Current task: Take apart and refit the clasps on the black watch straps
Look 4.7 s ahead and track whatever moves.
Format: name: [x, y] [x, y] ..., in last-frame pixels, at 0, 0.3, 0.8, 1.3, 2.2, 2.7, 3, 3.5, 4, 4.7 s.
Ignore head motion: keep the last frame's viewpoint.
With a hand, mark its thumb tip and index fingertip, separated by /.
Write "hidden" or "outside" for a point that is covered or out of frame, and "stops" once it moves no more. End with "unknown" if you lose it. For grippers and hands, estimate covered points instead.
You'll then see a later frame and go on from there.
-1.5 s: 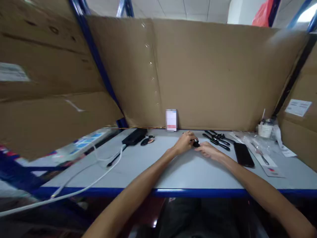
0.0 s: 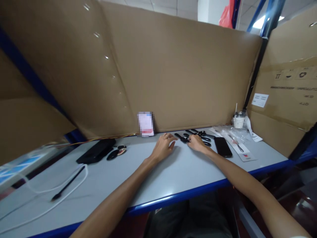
black smartwatch with strap: [202, 133] [202, 133] [202, 133] [204, 131] [178, 139] stops
left hand: [173, 141]/[178, 140] [173, 143]/[178, 143] [173, 145]/[179, 144] [175, 144]/[180, 145] [177, 139]/[178, 143] [178, 136]/[178, 147] [177, 139]/[178, 143] [177, 142]/[176, 143] [175, 141]/[177, 144] [176, 142]/[177, 146]
right hand: [187, 144]/[187, 143] [202, 129]/[202, 130] [209, 138]/[210, 137] [206, 134]/[209, 136] [181, 146]/[181, 146] stops

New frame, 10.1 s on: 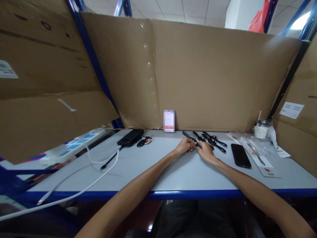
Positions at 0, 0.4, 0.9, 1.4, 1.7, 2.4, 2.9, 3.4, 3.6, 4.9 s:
black smartwatch with strap: [194, 141] [194, 141] [195, 140] [195, 141] [194, 142] [194, 143] [195, 143] [193, 146] [192, 147] [202, 143]
left hand: [199, 142]/[193, 147] [195, 142]/[194, 146] [192, 144]/[192, 142] [194, 140]/[192, 145] [193, 141]/[194, 146] [192, 140]/[193, 147] [189, 143]/[188, 147] [184, 138]/[184, 139] [185, 138]/[185, 140] [189, 145]/[193, 144]
right hand: [196, 146]/[196, 146] [197, 146]/[196, 145] [197, 146]/[196, 144] [197, 146]/[197, 145] [197, 147]/[196, 145] [197, 147]/[197, 146] [199, 148]/[199, 145] [198, 145]/[199, 145] [208, 136]/[208, 137] [207, 147]/[208, 149]

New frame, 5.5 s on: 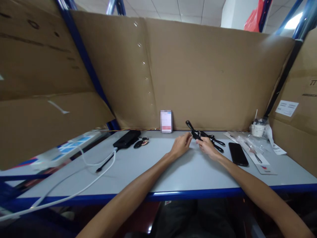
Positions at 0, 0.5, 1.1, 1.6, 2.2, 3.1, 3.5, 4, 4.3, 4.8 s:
black smartwatch with strap: [195, 134] [191, 144] stops
left hand: [192, 138]/[193, 138] [192, 143]/[190, 143] [189, 140]/[188, 144] stops

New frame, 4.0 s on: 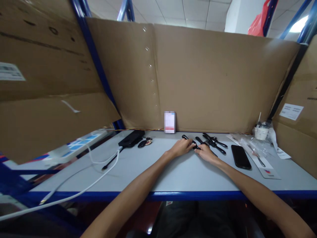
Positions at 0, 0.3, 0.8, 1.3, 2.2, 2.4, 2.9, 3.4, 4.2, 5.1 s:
left hand: [194, 145]/[191, 147] [191, 142]/[190, 147] [190, 144]/[190, 147] [193, 143]/[191, 147] [193, 142]/[191, 147] [191, 142]/[190, 147] [190, 144]/[191, 148] [192, 143]/[190, 148] [191, 147]/[192, 147] [191, 150]/[197, 143]
right hand: [195, 150]/[197, 153] [195, 151]/[197, 154] [195, 151]/[196, 154] [195, 151]/[196, 154] [195, 150]/[196, 154] [195, 150]/[196, 154] [195, 150]/[196, 154] [195, 150]/[196, 154] [195, 150]/[195, 152] [215, 148]/[217, 145]

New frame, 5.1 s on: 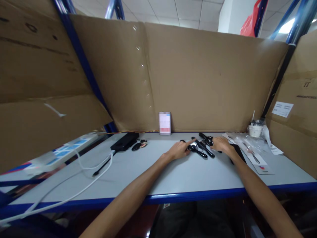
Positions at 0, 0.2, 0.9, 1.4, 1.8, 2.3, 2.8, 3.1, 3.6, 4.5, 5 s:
black smartwatch with strap: [209, 142] [209, 142] [209, 142] [209, 142] [208, 141] [206, 133] [192, 136] [190, 141] [190, 142] [193, 141] [193, 141]
left hand: [188, 150]/[194, 143] [188, 151]/[194, 146] [186, 145]/[186, 146] [190, 144]/[190, 145] [187, 143]/[188, 142] [190, 150]/[187, 152] [186, 140]/[186, 143] [192, 144]/[188, 141] [190, 143]/[187, 144] [190, 143]/[191, 142] [189, 143]/[192, 141]
right hand: [211, 147]/[213, 145] [213, 149]/[214, 146] [213, 150]/[214, 150] [212, 150]/[213, 150] [212, 150]/[212, 148] [209, 137]/[211, 139] [191, 142]/[195, 146] [188, 148]/[194, 152] [188, 150]/[193, 153] [190, 147]/[193, 150] [190, 147]/[193, 149]

